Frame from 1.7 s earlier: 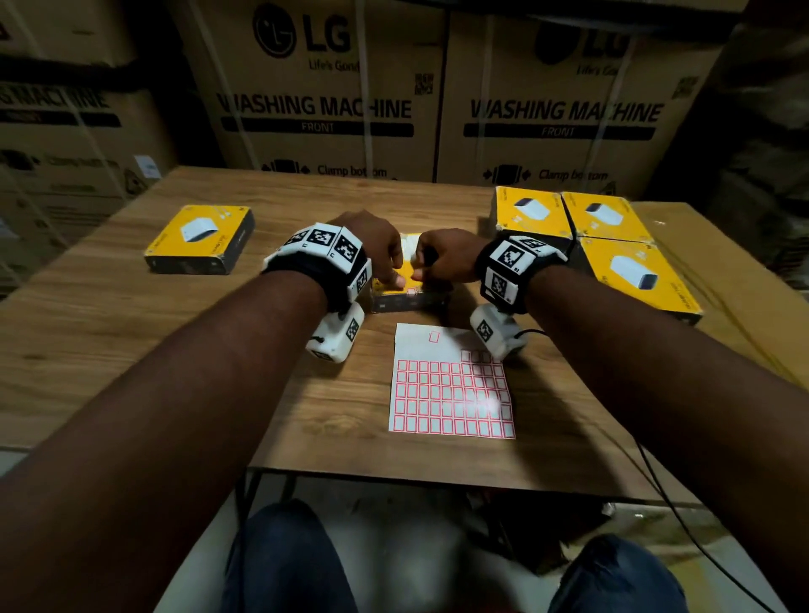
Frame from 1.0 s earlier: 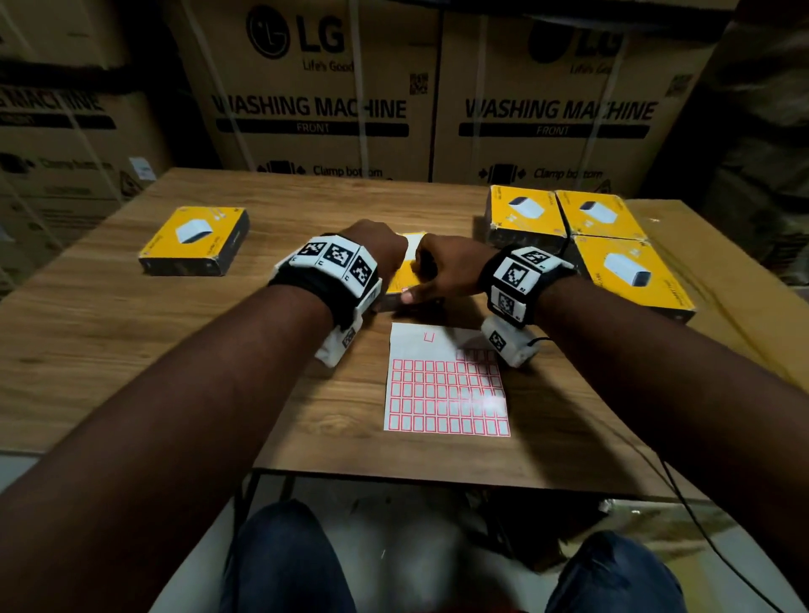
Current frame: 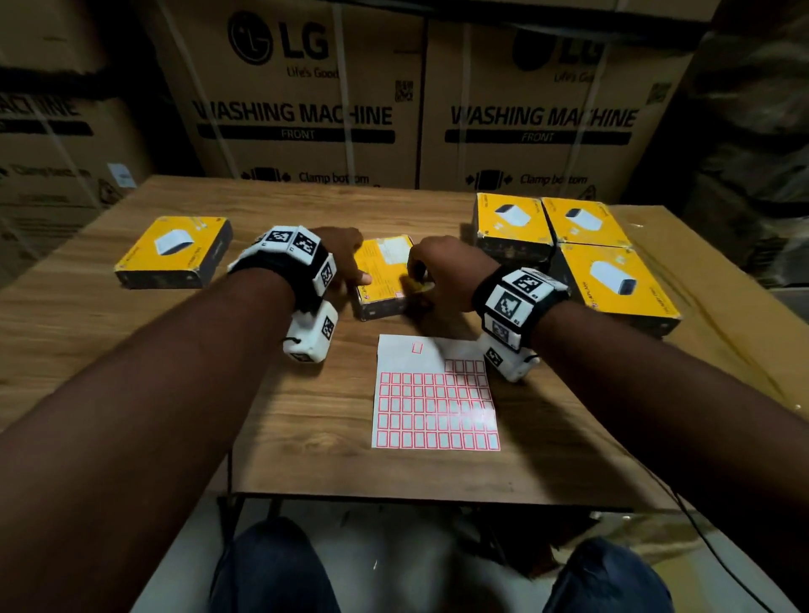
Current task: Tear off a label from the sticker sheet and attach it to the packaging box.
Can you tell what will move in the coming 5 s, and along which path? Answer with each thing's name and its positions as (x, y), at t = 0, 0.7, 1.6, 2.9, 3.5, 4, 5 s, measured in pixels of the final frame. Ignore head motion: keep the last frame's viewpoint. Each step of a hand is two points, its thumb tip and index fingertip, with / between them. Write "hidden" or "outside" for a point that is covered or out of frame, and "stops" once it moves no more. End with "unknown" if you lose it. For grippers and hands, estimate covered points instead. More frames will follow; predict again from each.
yellow packaging box: (387, 274) (403, 277) (407, 280) (401, 273) (396, 277) stops
left hand: (369, 280)/(353, 242) (362, 300)/(377, 300) (388, 307)/(387, 282) (398, 354)/(383, 340) (385, 312)/(384, 281) (386, 311)/(386, 280) (374, 311)/(384, 283)
right hand: (428, 290)/(417, 274) (422, 293)/(426, 260) (430, 310)/(411, 278) (425, 329)/(421, 323) (419, 291)/(410, 296) (417, 295)/(408, 299) (411, 298)/(406, 295)

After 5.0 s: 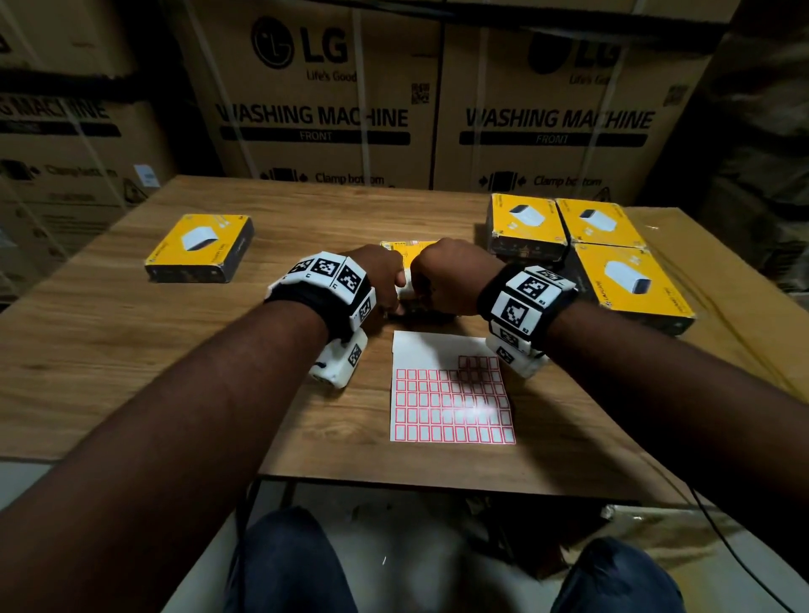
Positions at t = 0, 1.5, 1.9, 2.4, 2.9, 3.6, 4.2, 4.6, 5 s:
left hand: (391, 306)/(401, 280) (423, 308)/(392, 296) (435, 298)/(392, 294) (410, 284)/(394, 284) (399, 283)/(400, 287) (428, 319)/(403, 278) (407, 322)/(407, 283) (428, 292)/(397, 287) (403, 284)/(393, 293)
right hand: (426, 295)/(422, 291) (438, 320)/(435, 283) (436, 317)/(435, 282) (413, 297)/(436, 281) (424, 287)/(437, 275) (430, 278)/(435, 278) (421, 312)/(429, 277) (427, 319)/(431, 277) (422, 296)/(431, 276)

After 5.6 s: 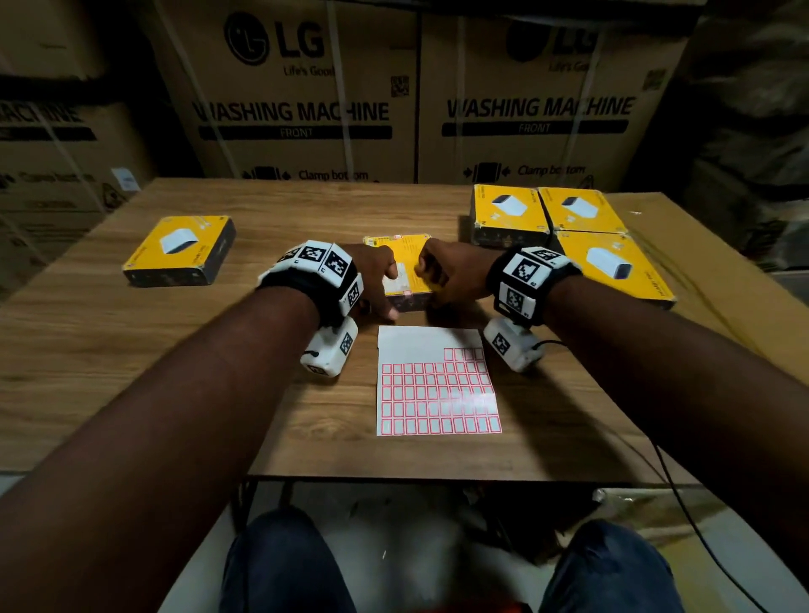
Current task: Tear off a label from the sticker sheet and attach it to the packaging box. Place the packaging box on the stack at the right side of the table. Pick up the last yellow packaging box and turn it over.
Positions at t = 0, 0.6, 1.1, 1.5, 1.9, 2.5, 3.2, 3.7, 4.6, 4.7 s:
yellow packaging box: (403, 269) (400, 271) (432, 233) (477, 252) (499, 276) (502, 277) (497, 285) (513, 270) stops
yellow packaging box: (180, 248) (180, 248) (180, 248) (180, 248) (180, 248) (180, 248) (180, 248) (180, 248) (193, 245) (208, 241)
left hand: (398, 318)/(390, 275) (372, 320)/(371, 255) (406, 229)/(399, 203) (464, 249)/(448, 215) (486, 272)/(480, 275) (503, 309)/(484, 292) (468, 293)/(453, 255) (278, 276)/(265, 246) (190, 291)/(161, 240) (199, 284)/(175, 232)
right hand: (432, 302)/(425, 271) (439, 311)/(427, 260) (454, 224)/(463, 207) (501, 213)/(518, 247) (497, 290)/(534, 249) (511, 299)/(526, 296) (496, 295)/(509, 280) (307, 295)/(317, 261) (214, 278)/(227, 234) (227, 270)/(242, 231)

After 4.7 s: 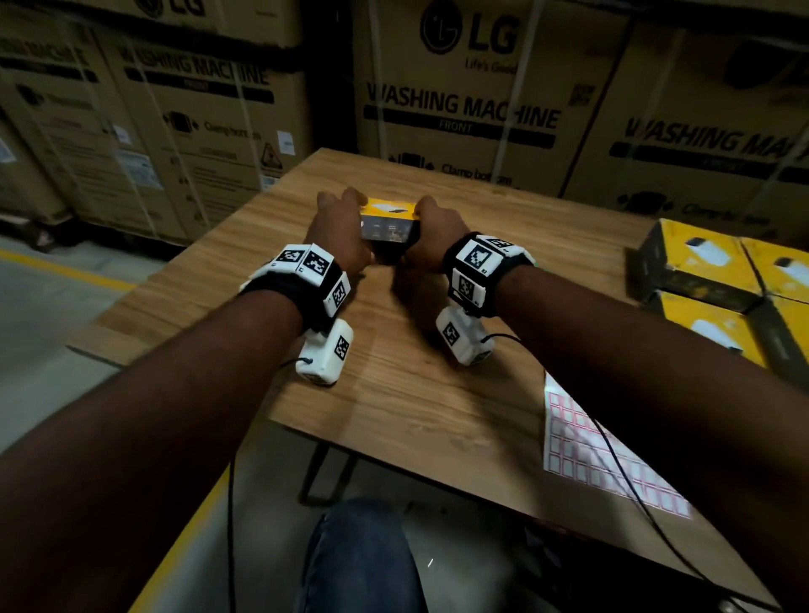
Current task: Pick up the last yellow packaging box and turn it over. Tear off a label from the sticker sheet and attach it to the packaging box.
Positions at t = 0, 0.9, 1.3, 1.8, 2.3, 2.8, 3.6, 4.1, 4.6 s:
yellow packaging box: (388, 221) (597, 282) (578, 295) (589, 288) (584, 289) (584, 289) (584, 289) (586, 292) (572, 290)
sheet of red-bordered stickers: (604, 449) (604, 449) (604, 449) (604, 449) (613, 433) (561, 403) (570, 414) (569, 407) (569, 407)
left hand: (371, 261)/(361, 207) (583, 237)/(553, 226) (557, 305)/(541, 256) (562, 317)/(561, 282) (575, 380)/(570, 359) (534, 356)/(512, 330) (541, 361)/(520, 334) (550, 319)/(544, 315) (536, 313)/(562, 276)
right hand: (400, 254)/(419, 218) (623, 252)/(655, 237) (591, 308)/(611, 282) (605, 318)/(607, 298) (608, 389)/(608, 365) (581, 373)/(568, 367) (589, 362)/(594, 354) (603, 311)/(597, 305) (581, 308)/(571, 308)

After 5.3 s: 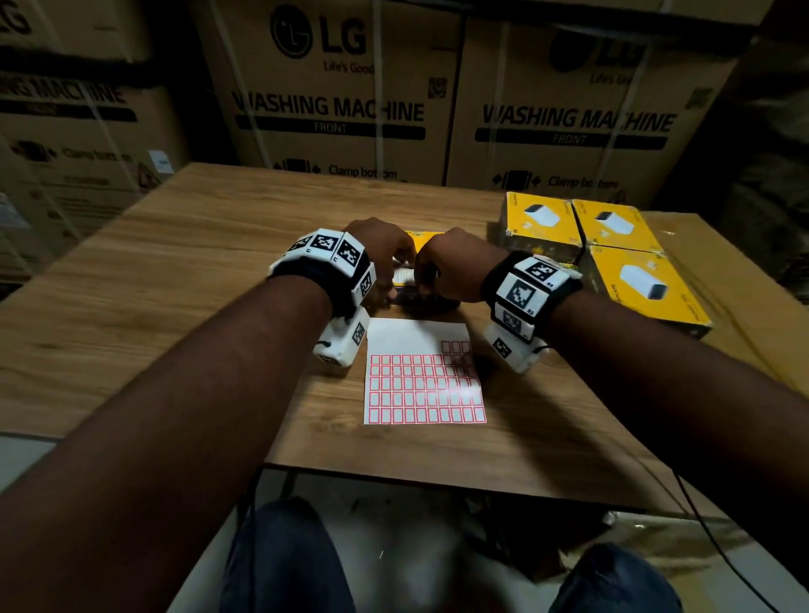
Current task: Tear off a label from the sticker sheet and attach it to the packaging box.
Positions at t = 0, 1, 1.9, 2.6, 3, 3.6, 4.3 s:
left hand: (391, 289)/(411, 255) (395, 298)/(410, 264) (415, 288)/(416, 256) (427, 290)/(407, 266) (402, 282)/(403, 264) (417, 288)/(407, 260) (401, 287)/(413, 253)
right hand: (435, 284)/(423, 289) (415, 290)/(416, 270) (425, 298)/(432, 271) (424, 299)/(435, 274) (412, 277)/(435, 273) (425, 268)/(432, 270) (418, 298)/(435, 270)

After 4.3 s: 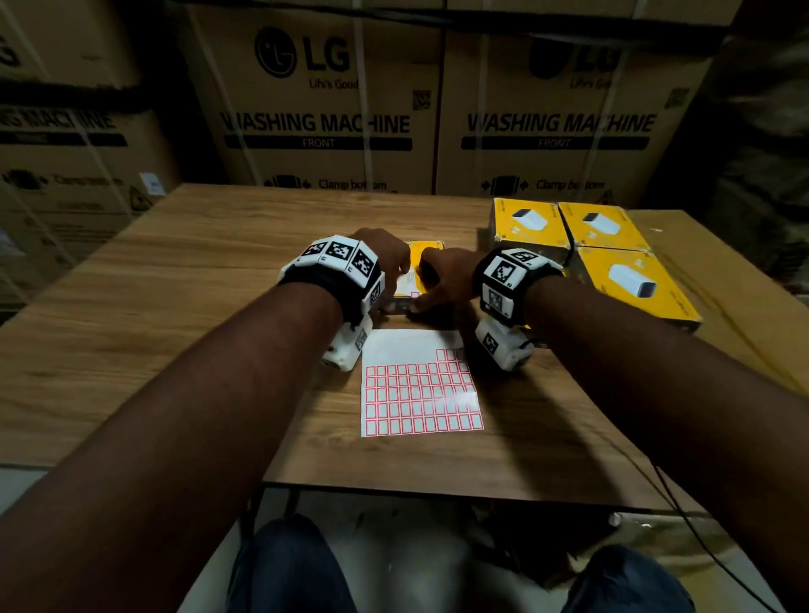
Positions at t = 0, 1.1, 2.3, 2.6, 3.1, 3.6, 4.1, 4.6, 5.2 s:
left hand: (394, 297)/(404, 263) (381, 290)/(384, 272) (369, 295)/(380, 258) (376, 299)/(375, 266) (387, 305)/(379, 291) (404, 315)/(394, 313) (416, 349)/(407, 324) (415, 350)/(407, 328) (414, 328)/(407, 322)
right hand: (411, 307)/(426, 279) (419, 288)/(435, 256) (398, 279)/(415, 268) (390, 314)/(408, 270) (426, 290)/(402, 277) (441, 301)/(437, 294) (441, 358)/(432, 348) (449, 349)/(435, 346) (448, 335)/(430, 333)

